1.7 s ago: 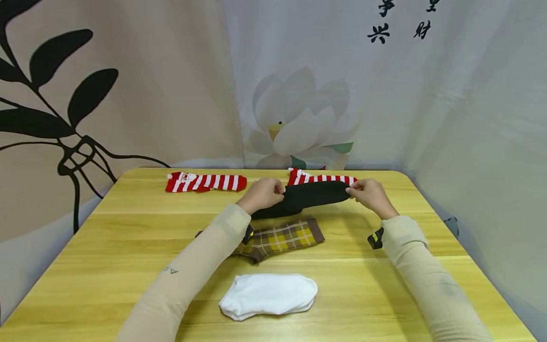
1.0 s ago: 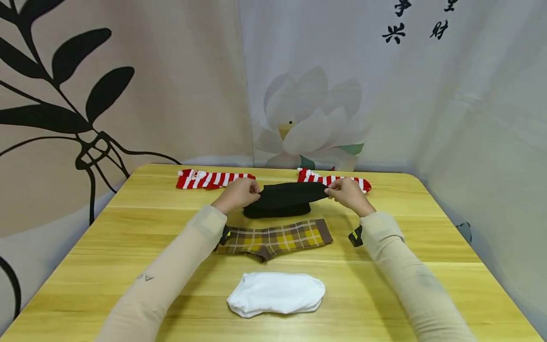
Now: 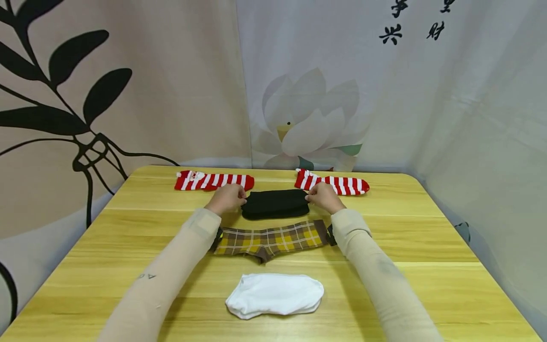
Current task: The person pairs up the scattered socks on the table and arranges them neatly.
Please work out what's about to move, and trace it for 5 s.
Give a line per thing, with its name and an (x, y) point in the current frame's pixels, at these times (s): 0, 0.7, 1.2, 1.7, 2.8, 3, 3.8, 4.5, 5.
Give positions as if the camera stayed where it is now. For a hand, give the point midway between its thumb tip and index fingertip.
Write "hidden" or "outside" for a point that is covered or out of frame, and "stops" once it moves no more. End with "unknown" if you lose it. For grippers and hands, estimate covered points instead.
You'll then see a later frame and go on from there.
black ankle sock: (277, 199) (279, 202) (278, 206) (278, 209) (277, 209) (275, 209) (250, 205) stops
left hand: (242, 200) (242, 205) (240, 207) (237, 208) (234, 210) (233, 211) (224, 205) (184, 183) (173, 175)
right hand: (302, 200) (300, 205) (299, 208) (299, 212) (299, 212) (299, 212) (298, 205) (279, 180) (261, 177)

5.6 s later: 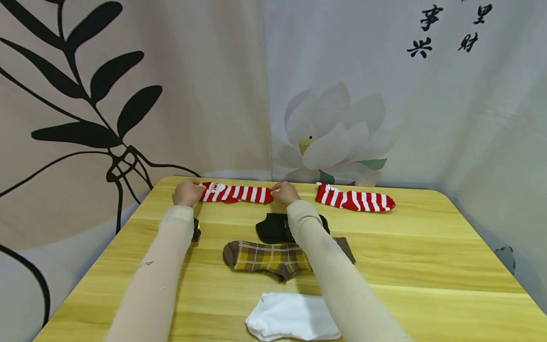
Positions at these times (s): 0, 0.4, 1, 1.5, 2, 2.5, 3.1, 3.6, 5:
red and white striped sock: (237, 194) (236, 193) (238, 200) (238, 201) (241, 201) (244, 198) (262, 196) (277, 196) (295, 204)
left hand: (196, 185) (197, 188) (197, 198) (198, 202) (198, 202) (201, 200) (218, 196) (233, 195) (246, 203)
right hand: (267, 192) (261, 197) (269, 202) (270, 202) (275, 200) (280, 197) (295, 196) (308, 198) (322, 206)

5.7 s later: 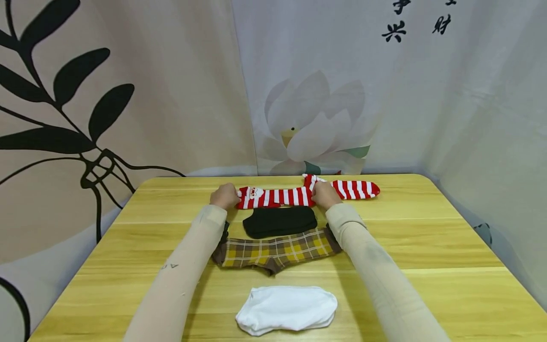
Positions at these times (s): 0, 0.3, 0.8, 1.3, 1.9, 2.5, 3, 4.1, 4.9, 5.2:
left hand: (231, 200) (231, 201) (228, 201) (238, 191) (264, 183) (284, 181) (297, 180) (303, 187) (306, 182) (307, 180)
right hand: (308, 199) (307, 199) (309, 200) (311, 195) (326, 188) (367, 189) (376, 193) (370, 194) (377, 194) (378, 194)

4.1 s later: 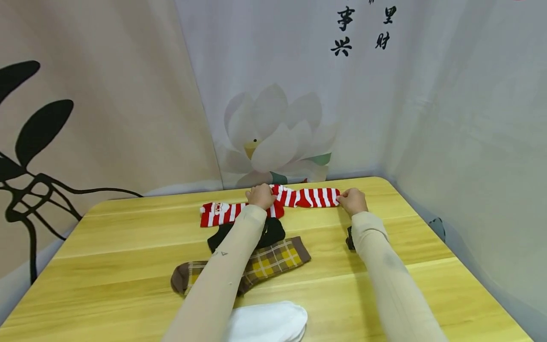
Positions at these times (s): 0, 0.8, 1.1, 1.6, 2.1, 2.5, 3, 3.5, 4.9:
red and white striped sock: (304, 198) (311, 197) (311, 197) (311, 192) (307, 190) (294, 191) (265, 196) (239, 203) hidden
left hand: (270, 197) (272, 192) (273, 190) (272, 183) (266, 178) (253, 177) (231, 177) (210, 184) unknown
right hand: (334, 199) (340, 199) (341, 199) (344, 193) (340, 190) (331, 187) (310, 184) (292, 187) unknown

